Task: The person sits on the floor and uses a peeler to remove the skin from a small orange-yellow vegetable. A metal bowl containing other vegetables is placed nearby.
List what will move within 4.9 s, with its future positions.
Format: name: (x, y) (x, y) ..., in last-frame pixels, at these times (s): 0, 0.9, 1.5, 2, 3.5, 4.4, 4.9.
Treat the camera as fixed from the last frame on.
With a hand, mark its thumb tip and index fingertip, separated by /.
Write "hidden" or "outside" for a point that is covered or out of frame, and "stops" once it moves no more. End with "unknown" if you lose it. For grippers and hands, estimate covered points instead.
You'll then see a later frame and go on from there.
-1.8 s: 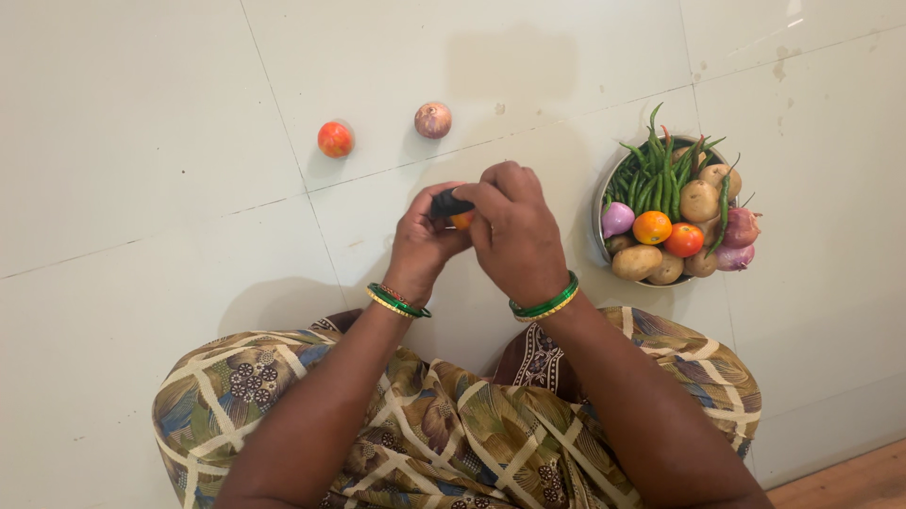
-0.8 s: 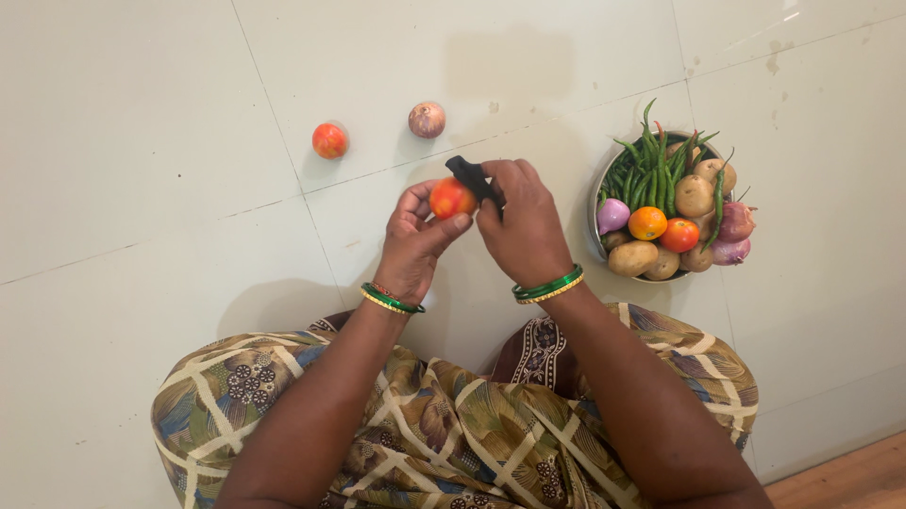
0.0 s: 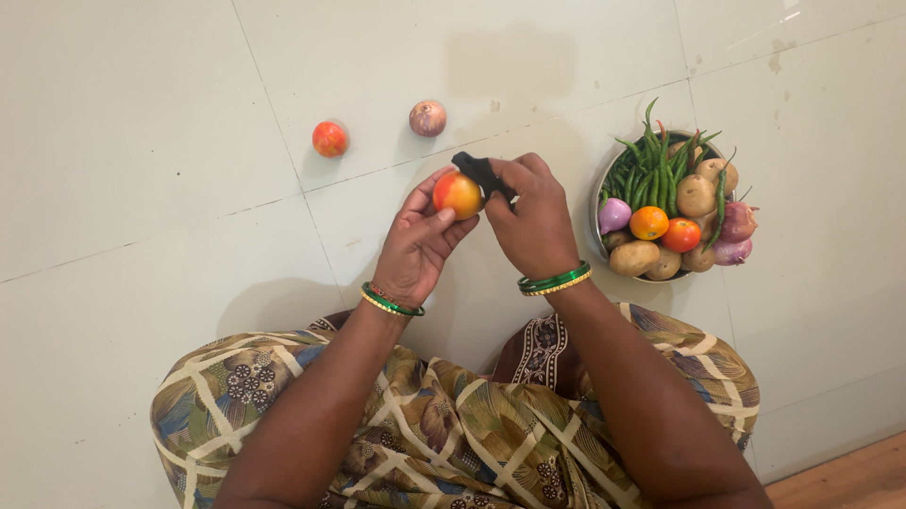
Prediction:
yellow-orange tomato: (457, 195) (440, 209) (439, 209) (441, 209) (445, 212) (452, 228) (449, 209)
black peeler: (483, 175) (451, 195) (459, 200) (467, 201) (459, 195) (444, 214) (472, 195)
left hand: (448, 207)/(453, 169) (409, 185)/(446, 194) (407, 184)/(451, 192) (410, 184)/(453, 194) (411, 186)/(451, 196) (422, 193)/(460, 207) (416, 189)/(455, 191)
right hand: (496, 194)/(485, 164) (472, 208)/(456, 183) (478, 216)/(452, 194) (480, 216)/(459, 197) (481, 210)/(459, 180) (472, 218)/(441, 201) (484, 214)/(468, 183)

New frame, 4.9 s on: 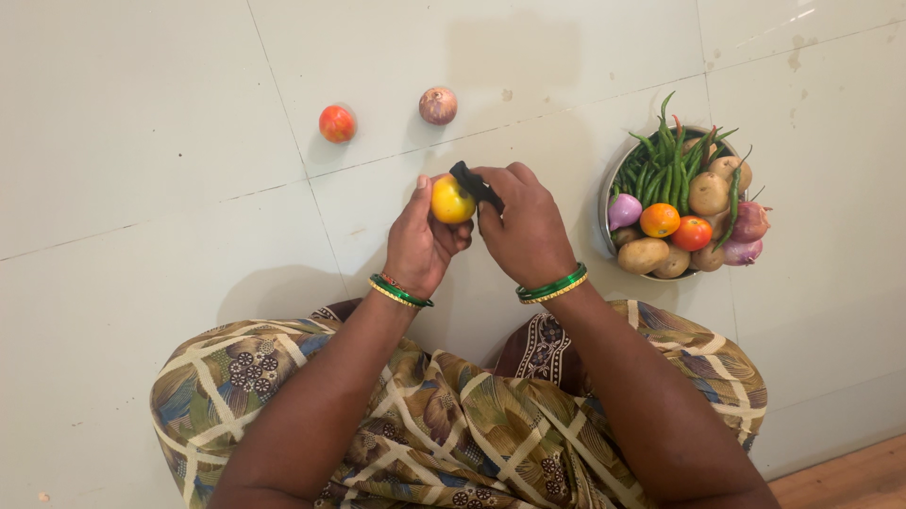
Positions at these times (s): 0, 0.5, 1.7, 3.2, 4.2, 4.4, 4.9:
yellow-orange tomato: (453, 199) (454, 194) (465, 193) (492, 209) (462, 185) (469, 192) (443, 181)
black peeler: (477, 185) (472, 187) (489, 172) (508, 154) (480, 168) (484, 164) (466, 176)
left hand: (420, 178)/(460, 181) (429, 177)/(442, 171) (449, 188)/(457, 166) (492, 225)/(487, 183) (464, 195)/(450, 166) (471, 202)/(460, 167) (453, 183)/(452, 155)
right hand: (490, 205)/(474, 172) (482, 206)/(475, 175) (498, 188)/(495, 161) (520, 170)/(519, 145) (490, 190)/(487, 162) (496, 187)/(493, 158) (488, 194)/(472, 169)

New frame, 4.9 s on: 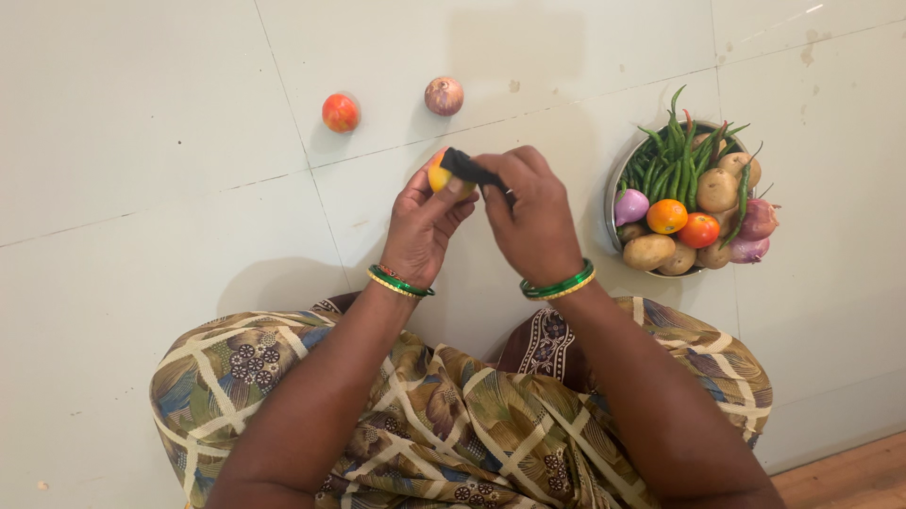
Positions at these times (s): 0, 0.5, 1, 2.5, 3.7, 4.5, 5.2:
yellow-orange tomato: (446, 174) (472, 189) (456, 177) (479, 190) (462, 186) (455, 184) (467, 177)
black peeler: (470, 170) (484, 162) (458, 171) (491, 159) (462, 169) (459, 170) (497, 163)
left hand: (456, 177)/(455, 148) (475, 203)/(463, 163) (452, 182)/(445, 160) (477, 204)/(470, 164) (467, 192)/(460, 163) (454, 183)/(445, 161) (463, 191)/(453, 159)
right hand: (493, 188)/(477, 162) (505, 175)/(489, 150) (489, 193)/(469, 165) (513, 174)/(497, 150) (496, 185)/(476, 163) (492, 186)/(472, 164) (507, 181)/(499, 154)

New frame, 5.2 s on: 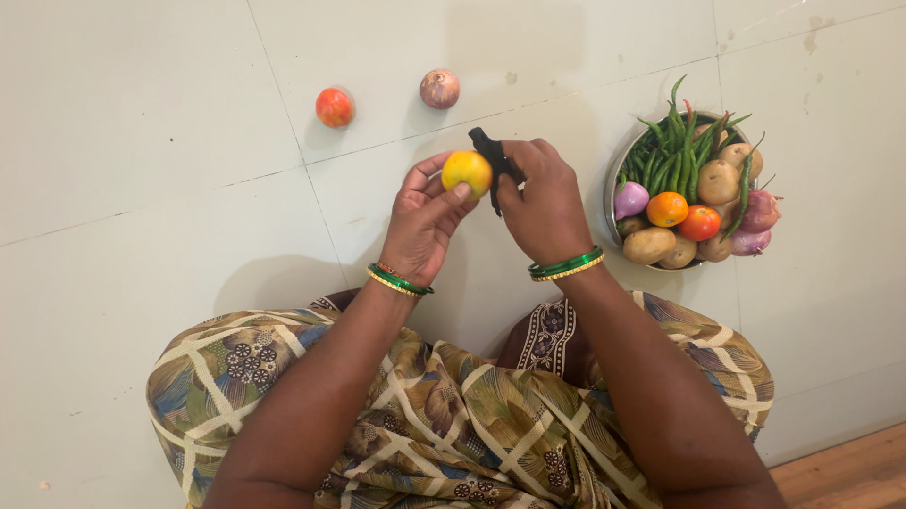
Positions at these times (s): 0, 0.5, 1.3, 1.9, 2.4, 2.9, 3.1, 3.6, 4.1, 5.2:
yellow-orange tomato: (466, 174) (466, 189) (456, 180) (461, 175) (472, 192) (453, 177) (455, 170) (481, 192) (461, 179) (467, 189)
black peeler: (495, 160) (458, 169) (451, 173) (493, 163) (467, 172) (471, 163) (449, 178) (480, 164) (465, 164) (456, 176)
left hand: (461, 188)/(452, 156) (470, 194)/(462, 166) (462, 190)/(455, 160) (460, 188)/(453, 156) (475, 205)/(472, 165) (448, 181)/(444, 158) (452, 187)/(444, 154) (481, 207)/(471, 163) (461, 186)/(454, 150) (463, 192)/(453, 159)
right hand: (506, 178)/(498, 151) (497, 184)/(473, 162) (485, 189)/(464, 169) (500, 182)/(498, 155) (502, 181)/(478, 160) (493, 185)/(481, 160) (481, 195)/(462, 176) (512, 175)/(489, 155) (495, 181)/(475, 156) (491, 187)/(469, 168)

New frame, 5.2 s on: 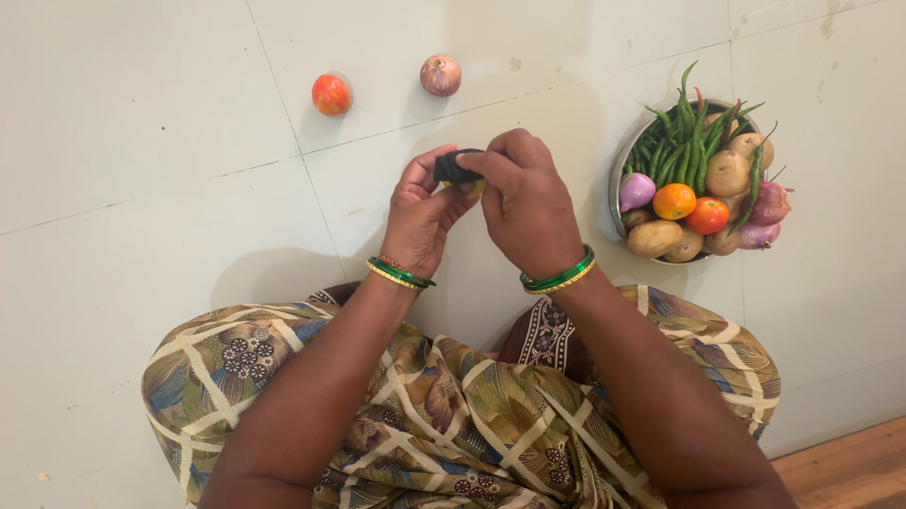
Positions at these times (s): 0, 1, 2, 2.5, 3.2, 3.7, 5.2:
yellow-orange tomato: (467, 180) (454, 157) (467, 179) (465, 165) (479, 185) (461, 160) (457, 159)
black peeler: (454, 167) (446, 174) (457, 165) (498, 155) (473, 161) (450, 170) (477, 147)
left hand: (463, 183)/(453, 148) (454, 181)/(442, 142) (463, 183)/(459, 143) (461, 179)/(453, 145) (477, 197)/(473, 158) (457, 182)/(454, 148) (458, 175)/(444, 135)
right hand: (492, 179)/(468, 159) (483, 184)/(455, 168) (495, 178)/(470, 155) (505, 168)/(498, 144) (506, 169)/(480, 147) (489, 186)/(456, 166) (502, 169)/(482, 137)

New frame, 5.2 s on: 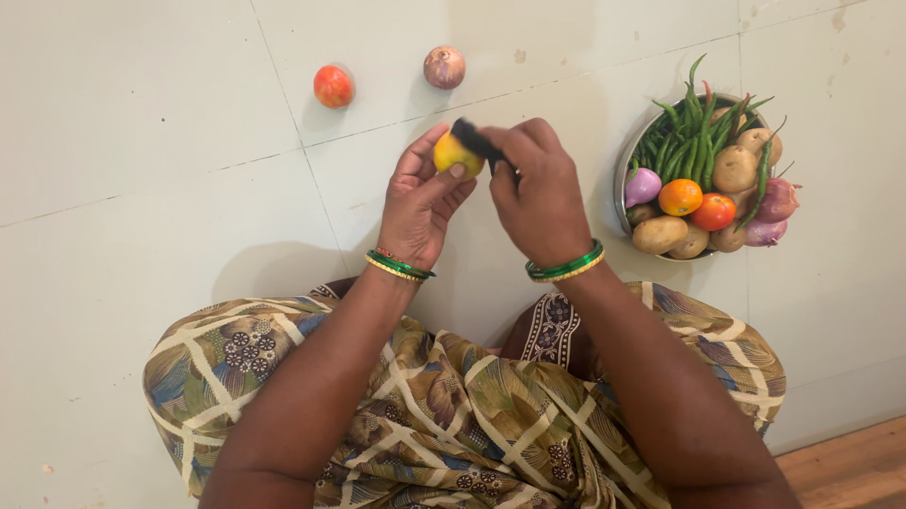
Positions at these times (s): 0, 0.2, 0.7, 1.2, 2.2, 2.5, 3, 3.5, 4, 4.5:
yellow-orange tomato: (457, 154) (463, 156) (476, 165) (467, 173) (482, 179) (476, 169) (489, 183) (477, 171) (460, 146) (475, 160)
black peeler: (478, 143) (450, 165) (498, 139) (459, 158) (476, 156) (475, 146) (476, 164) (463, 158) (493, 139) (498, 135)
left hand: (459, 171)/(445, 130) (461, 183)/(454, 132) (474, 187)/(464, 137) (471, 182)/(464, 143) (489, 199)/(477, 145) (477, 182)/(465, 142) (495, 206)/(483, 147) (479, 182)/(466, 145) (461, 164)/(449, 125) (475, 179)/(464, 144)
right hand: (504, 165)/(484, 133) (487, 180)/(457, 159) (516, 156)/(501, 129) (495, 172)/(472, 151) (514, 165)/(485, 144) (511, 158)/(484, 137) (509, 166)/(485, 149) (496, 171)/(472, 153) (504, 159)/(495, 126) (513, 156)/(497, 128)

